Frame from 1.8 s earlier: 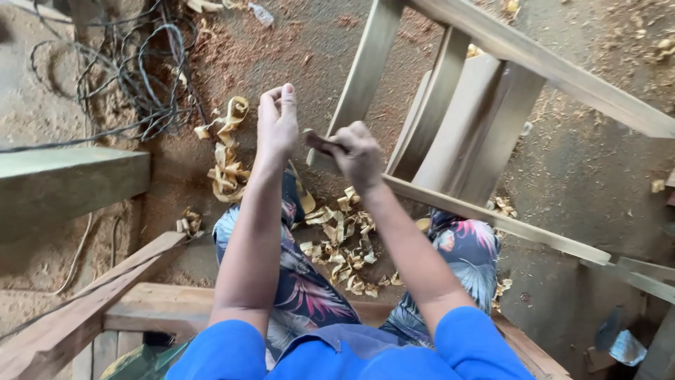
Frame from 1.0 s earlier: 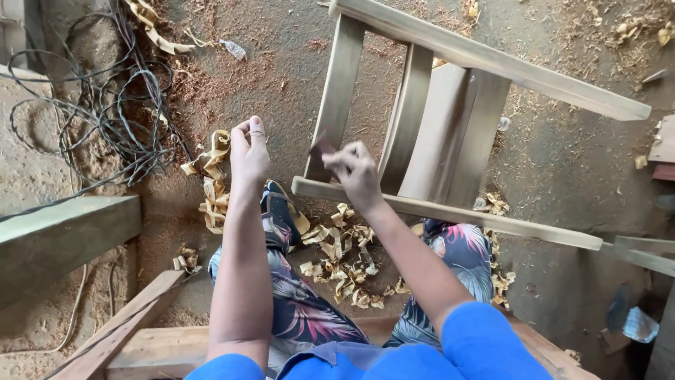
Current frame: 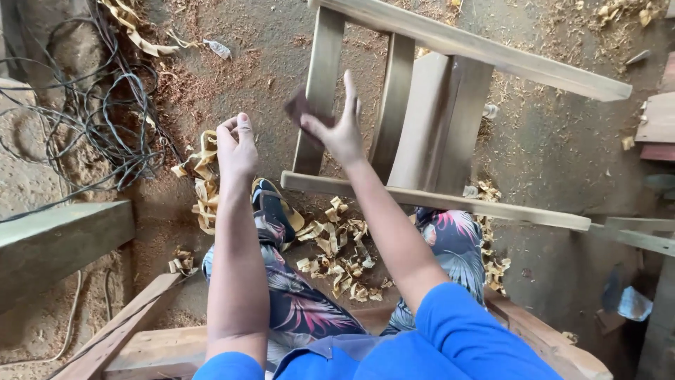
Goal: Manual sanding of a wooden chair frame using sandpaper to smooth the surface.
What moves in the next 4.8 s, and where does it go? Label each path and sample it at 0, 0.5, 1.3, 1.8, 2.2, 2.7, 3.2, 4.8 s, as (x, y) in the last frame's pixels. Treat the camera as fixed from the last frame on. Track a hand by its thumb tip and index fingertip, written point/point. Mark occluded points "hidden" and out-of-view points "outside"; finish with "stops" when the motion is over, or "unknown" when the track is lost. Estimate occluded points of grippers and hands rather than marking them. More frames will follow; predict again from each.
folded reddish-brown sandpaper: (305, 111) (306, 119) (314, 141) (338, 80) (357, 32) (340, 105) (330, 191) hidden
left hand: (243, 116)/(243, 121) (235, 109)/(244, 120) (283, 114)/(283, 115) (266, 118)/(265, 118) (255, 116)/(241, 114) (246, 116)/(242, 115) (243, 118)/(248, 116) (291, 133)/(295, 136)
right hand: (298, 123)/(351, 71) (299, 125)/(354, 78) (303, 165)/(303, 135) (311, 88)/(336, 55) (311, 59)/(349, 20) (305, 136)/(327, 99) (322, 217)/(322, 193) (356, 173)/(342, 162)

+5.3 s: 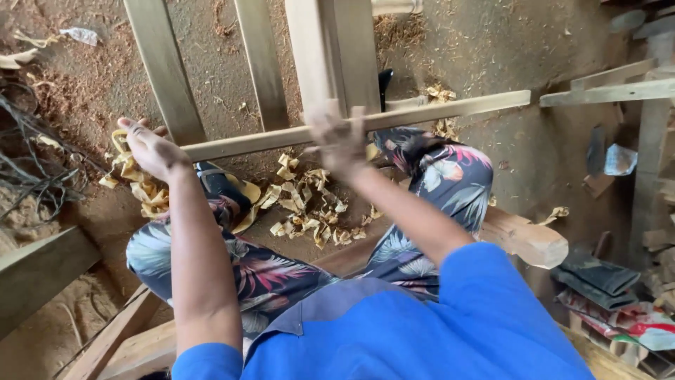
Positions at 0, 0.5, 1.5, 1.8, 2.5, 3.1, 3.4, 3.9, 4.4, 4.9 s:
folded reddish-brown sandpaper: hidden hidden hidden hidden hidden (306, 98) (261, 56) (249, 55) (237, 53) (225, 52)
left hand: (119, 130)/(145, 121) (102, 133)/(138, 124) outside/(34, 117) outside/(44, 93) (150, 110)/(153, 126) (146, 110)/(152, 132) (143, 113)/(155, 137) (134, 118)/(143, 144) (140, 110)/(147, 135) (141, 118)/(149, 141)
right hand: (314, 124)/(315, 121) (364, 135)/(369, 101) (266, 168)/(246, 151) (187, 174)/(134, 161) (235, 161)/(233, 124) (293, 84)/(299, 70) (238, 44)/(255, 37) (225, 49)/(229, 20) (225, 50)/(218, 14) (217, 12)/outside

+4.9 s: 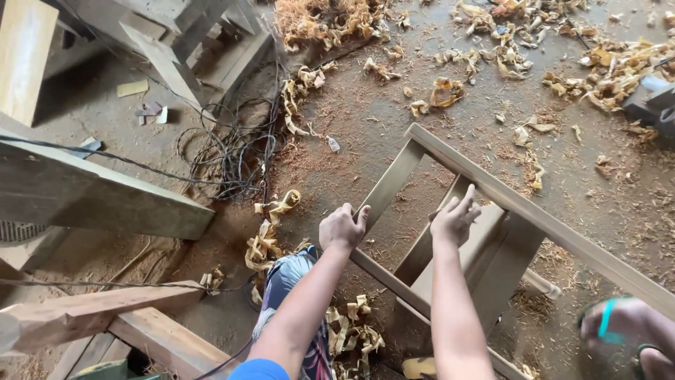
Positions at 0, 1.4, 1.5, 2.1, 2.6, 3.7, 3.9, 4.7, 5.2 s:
folded reddish-brown sandpaper: (437, 217) (428, 224) (429, 223) (492, 283) (491, 279) (467, 278) (471, 275) (446, 255) (445, 258)
left hand: (367, 210)/(352, 221) (368, 208)/(352, 218) (366, 205)/(351, 216) (403, 271)/(411, 226) (431, 234)/(429, 236) (421, 297)/(423, 259) (414, 278)/(390, 280) (434, 277)/(436, 248) (427, 253)/(435, 246)
right hand: (453, 200)/(470, 186) (445, 207)/(458, 192) (447, 208)/(470, 197) (494, 274)/(548, 274) (497, 273)/(506, 262) (477, 270)/(482, 260) (475, 270)/(499, 253) (438, 256)/(486, 243) (433, 248)/(446, 244)

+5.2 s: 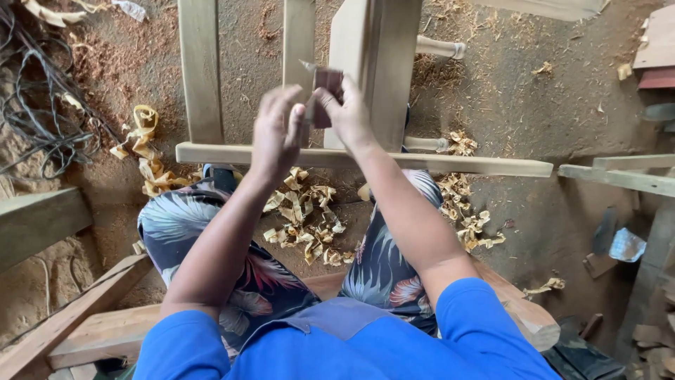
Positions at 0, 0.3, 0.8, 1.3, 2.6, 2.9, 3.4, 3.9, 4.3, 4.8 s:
folded reddish-brown sandpaper: (326, 95) (311, 99) (294, 102) (293, 111) (320, 111) (294, 129) (286, 133) (299, 132) (291, 132) (302, 132)
left hand: (299, 104)/(304, 90) (213, 93)/(176, 79) (217, 86)/(193, 84) (224, 82)/(195, 82) (217, 84)/(194, 88) stops
right hand: (307, 92)/(319, 78) (294, 104)/(323, 59) (288, 111)/(324, 57) (287, 130)/(322, 59) (317, 100)/(329, 67) (277, 122)/(319, 69) (271, 124)/(320, 70) (289, 126)/(336, 64) (277, 130)/(320, 62) (287, 127)/(320, 80)

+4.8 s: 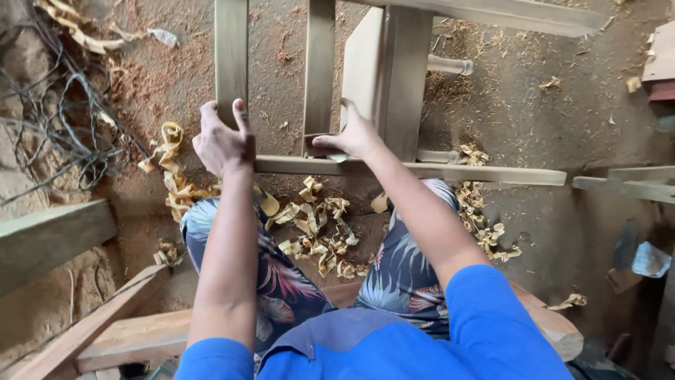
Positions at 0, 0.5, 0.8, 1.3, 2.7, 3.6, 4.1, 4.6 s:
folded reddish-brown sandpaper: (321, 146) (327, 147) (312, 145) (316, 145) (319, 52) (319, 98) (415, 157) (421, 175)
left hand: (242, 102)/(222, 108) (242, 102)/(222, 108) (243, 99)/(224, 105) (242, 96)/(225, 103) (245, 94)/(229, 105) (240, 103)/(215, 102) (280, 172)/(264, 170) (274, 184)/(269, 180)
right hand: (308, 141)/(339, 97) (312, 142)/(333, 132) (306, 144)/(325, 140) (313, 145)/(336, 147) (326, 53)/(340, 54) (319, 97)/(326, 105) (419, 159)/(421, 153) (421, 175)/(452, 163)

